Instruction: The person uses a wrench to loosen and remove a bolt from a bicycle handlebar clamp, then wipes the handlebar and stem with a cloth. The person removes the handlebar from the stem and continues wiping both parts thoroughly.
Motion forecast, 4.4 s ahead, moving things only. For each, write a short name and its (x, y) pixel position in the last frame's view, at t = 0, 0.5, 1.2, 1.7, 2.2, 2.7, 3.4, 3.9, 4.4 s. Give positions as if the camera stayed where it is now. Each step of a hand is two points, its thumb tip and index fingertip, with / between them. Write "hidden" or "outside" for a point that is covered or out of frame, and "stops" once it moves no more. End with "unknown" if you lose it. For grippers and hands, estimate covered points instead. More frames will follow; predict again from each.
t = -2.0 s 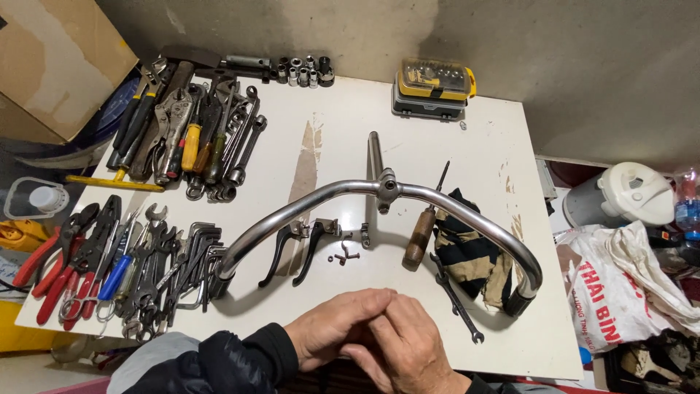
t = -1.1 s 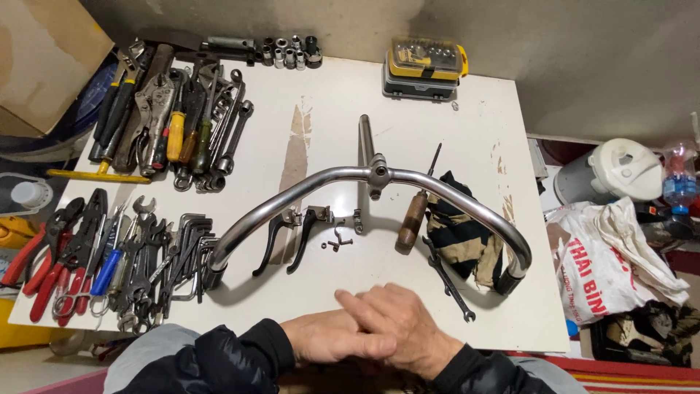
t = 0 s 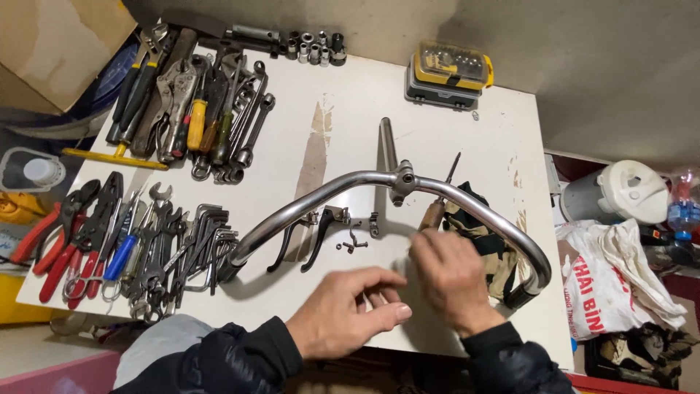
chrome bicycle handlebar with stem: (404, 182) (404, 182) (411, 158) (413, 158) (413, 158) (415, 156) (446, 126) (447, 119) (310, 203)
black and tan striped cloth: (481, 241) (481, 241) (481, 241) (481, 241) (481, 241) (472, 229) (446, 226) (260, 215) (274, 203)
left hand: (406, 313)/(407, 287) (313, 222)/(301, 210) (324, 187)/(325, 197) (284, 162)/(294, 190) (247, 247)/(257, 216) (260, 275)/(261, 267) (300, 212)/(295, 214) (308, 203)/(305, 202) (320, 223)/(318, 198)
right hand: (403, 253)/(413, 238) (491, 246)/(527, 208) (531, 208)/(523, 196) (495, 213)/(542, 174) (466, 242)/(488, 220) (484, 234)/(487, 222) (481, 212)/(478, 183) (329, 212)/(367, 195) (349, 191)/(333, 166)

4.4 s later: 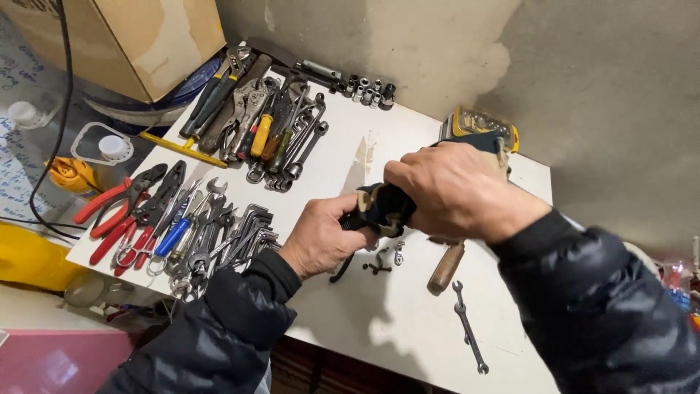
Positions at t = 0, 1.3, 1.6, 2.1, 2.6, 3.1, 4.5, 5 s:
chrome bicycle handlebar with stem: (355, 220) (411, 201) (493, 176) (432, 189) (443, 185) (490, 181) (489, 180) (461, 172)
black and tan striped cloth: (394, 204) (439, 172) (455, 154) (461, 170) (463, 145) (420, 181) (609, 150) (505, 174)
left hand: (383, 235)/(384, 214) (380, 241)/(381, 234) (375, 246)/(370, 239) (374, 250)/(373, 245) (376, 251)/(371, 249) (382, 255)/(370, 252) (393, 231)/(371, 253) (389, 232)/(363, 255)
right hand: (417, 212)/(408, 189) (444, 200)/(425, 179) (383, 197)/(384, 200) (439, 188)/(435, 165) (430, 175)/(436, 157) (393, 189)/(397, 200) (632, 163)/(639, 149) (511, 182)/(486, 165)

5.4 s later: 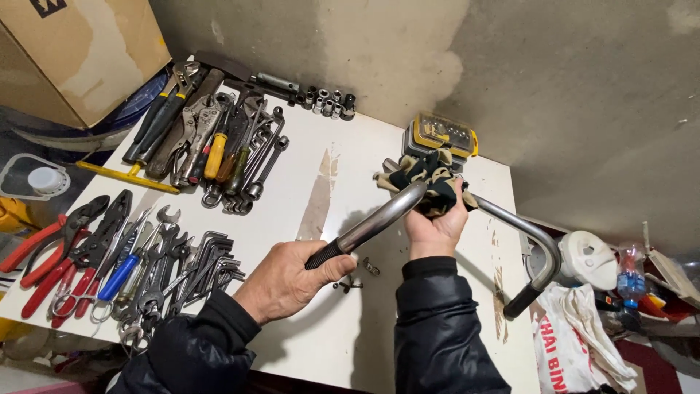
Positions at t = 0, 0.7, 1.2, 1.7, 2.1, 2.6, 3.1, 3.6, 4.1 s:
chrome bicycle handlebar with stem: (418, 190) (449, 194) (457, 191) (451, 196) (447, 197) (446, 195) (442, 198) (450, 197) (417, 193)
black and tan striped cloth: (429, 182) (380, 238) (404, 194) (369, 241) (362, 243) (364, 245) (413, 267) (352, 266) (438, 197)
left hand: (354, 258)/(325, 284) (354, 260)/(325, 280) (353, 246)/(335, 276) (334, 234)/(312, 280) (335, 244)/(319, 287) (335, 233)/(324, 288) (318, 235)/(309, 269) (326, 230)/(327, 274) (347, 242)/(326, 279)
right hand: (460, 176)/(450, 168) (361, 228)/(362, 240) (446, 180)/(410, 170) (345, 253)/(341, 244) (342, 239)/(351, 226) (355, 225)/(354, 215) (374, 252)/(396, 237) (341, 239)/(345, 228) (411, 210)/(408, 172)

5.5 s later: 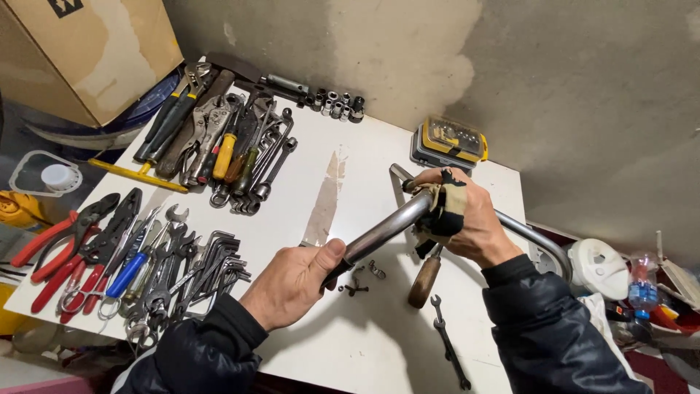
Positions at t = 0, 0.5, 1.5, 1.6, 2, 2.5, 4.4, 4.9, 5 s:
chrome bicycle handlebar with stem: (424, 200) (454, 203) (465, 201) (387, 232) (430, 199) (466, 203) (438, 166) (460, 174) (462, 172)
black and tan striped cloth: (443, 208) (349, 276) (382, 273) (425, 243) (444, 206) (548, 206) (584, 220) (685, 235) (697, 228)
left hand: (338, 244)/(307, 286) (331, 241)/(313, 292) (330, 241)/(322, 300) (336, 247)/(327, 298) (349, 256)/(322, 294) (353, 255)/(323, 293) (277, 175)/(281, 217) (270, 187)/(273, 218) (269, 179)/(275, 212)
right hand: (424, 220)/(413, 192) (363, 242)/(369, 243) (368, 244)/(372, 227) (402, 242)/(398, 206) (432, 210)/(431, 187) (526, 207)/(543, 195) (577, 225)/(607, 222) (640, 233)/(661, 198) (671, 272)/(638, 233)

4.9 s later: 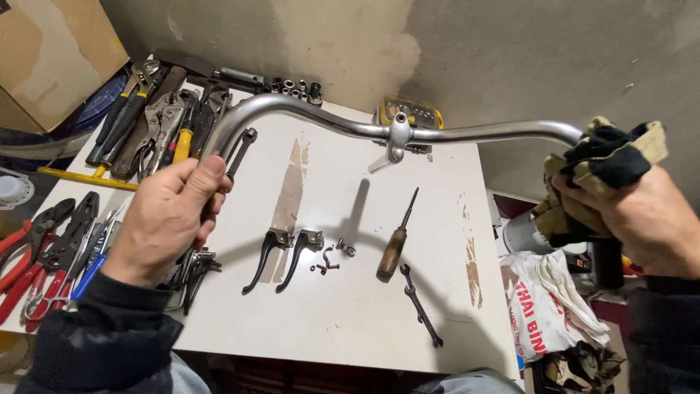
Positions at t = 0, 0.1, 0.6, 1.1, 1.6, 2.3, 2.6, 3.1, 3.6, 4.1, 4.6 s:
chrome bicycle handlebar with stem: (399, 135) (403, 134) (408, 151) (412, 153) (412, 148) (436, 151) (450, 161) (437, 153) (429, 150) (430, 149) (458, 163)
black and tan striped cloth: (599, 170) (614, 164) (598, 160) (605, 172) (556, 153) (465, 175) (441, 185) (432, 177) (499, 169) (581, 173) (608, 213)
left hand: (217, 162)/(227, 194) (215, 154)/(226, 187) (239, 109)/(231, 147) (240, 101)/(225, 138) (258, 109)/(258, 51) (285, 102)/(288, 45) (308, 107)/(315, 52) (285, 105)/(292, 54) (272, 108)/(279, 54) (272, 107)/(280, 58) (317, 106)/(333, 63)
right hand: (565, 173)/(579, 140) (598, 207)/(567, 176) (550, 174)/(563, 167) (574, 188)/(560, 173) (574, 187)/(608, 171) (485, 154)/(490, 156) (460, 190)/(465, 189) (454, 161)/(450, 164) (523, 168)/(533, 148) (563, 209)/(579, 161) (587, 209)/(586, 203)

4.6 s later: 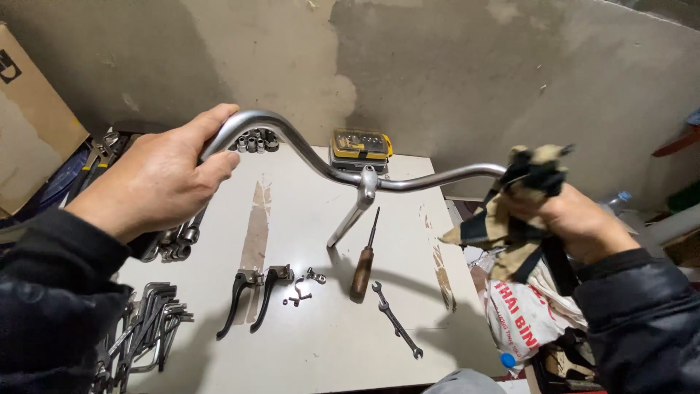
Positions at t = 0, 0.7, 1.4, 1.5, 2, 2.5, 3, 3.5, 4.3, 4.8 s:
chrome bicycle handlebar with stem: (367, 183) (364, 177) (373, 185) (378, 188) (373, 188) (373, 205) (431, 195) (413, 284) (384, 278) (402, 279)
black and tan striped cloth: (520, 202) (462, 171) (411, 203) (391, 208) (387, 207) (394, 226) (454, 200) (441, 240) (497, 277) (496, 329)
left hand: (230, 157)/(245, 119) (227, 156)/(236, 119) (237, 158)/(256, 126) (245, 158)/(265, 125) (242, 162)/(252, 118) (236, 224)/(237, 162) (343, 384)/(367, 309) (411, 248)/(407, 291) (399, 287)/(369, 235) (392, 255)/(394, 232)
right hand: (502, 202)/(502, 197) (503, 175)/(500, 164) (432, 195)/(430, 184) (412, 203)/(412, 193) (395, 205)/(396, 202) (402, 217)/(397, 219) (502, 156)/(494, 171) (468, 209)/(461, 211) (488, 282)/(514, 266) (538, 324)/(473, 264)

